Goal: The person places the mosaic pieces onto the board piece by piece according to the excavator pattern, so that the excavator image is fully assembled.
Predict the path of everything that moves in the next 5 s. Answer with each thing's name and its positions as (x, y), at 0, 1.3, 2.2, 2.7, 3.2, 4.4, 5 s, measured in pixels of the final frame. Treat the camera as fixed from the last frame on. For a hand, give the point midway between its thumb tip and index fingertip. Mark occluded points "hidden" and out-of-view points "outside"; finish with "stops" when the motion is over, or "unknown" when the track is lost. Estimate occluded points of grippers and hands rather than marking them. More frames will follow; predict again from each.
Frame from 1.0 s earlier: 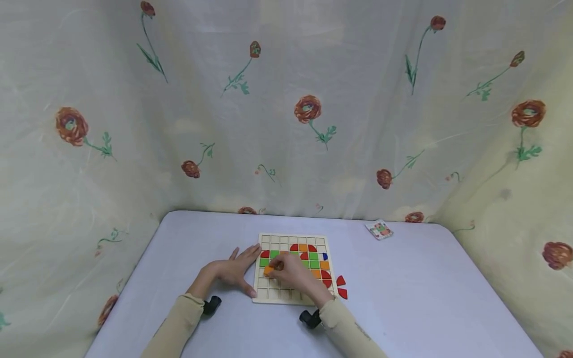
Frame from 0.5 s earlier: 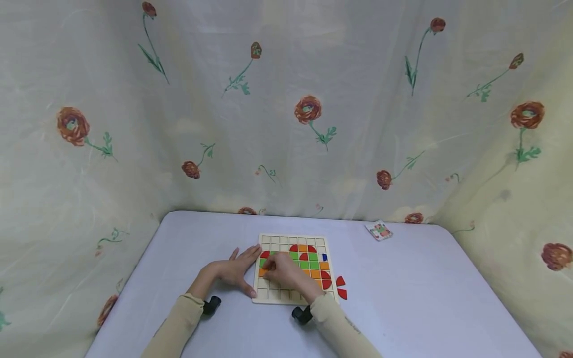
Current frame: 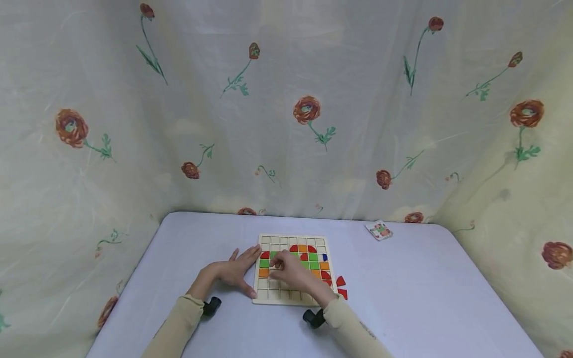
red quarter-circle mosaic tile: (340, 281) (346, 281) (350, 278) (297, 278) (262, 284) stops
right hand: (276, 265) (348, 274) (349, 273) (300, 273) (267, 279) (279, 275) (347, 285)

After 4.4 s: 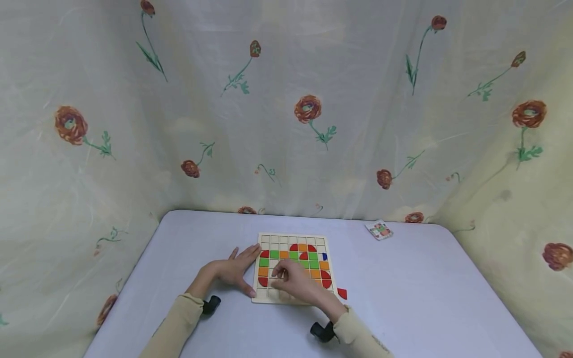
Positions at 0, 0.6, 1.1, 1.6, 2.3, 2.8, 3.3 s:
red quarter-circle mosaic tile: (343, 293) (342, 293) (351, 293) (349, 290) (281, 282) (273, 283) (271, 282)
right hand: (278, 274) (347, 285) (352, 286) (347, 283) (283, 276) (277, 275) (278, 276)

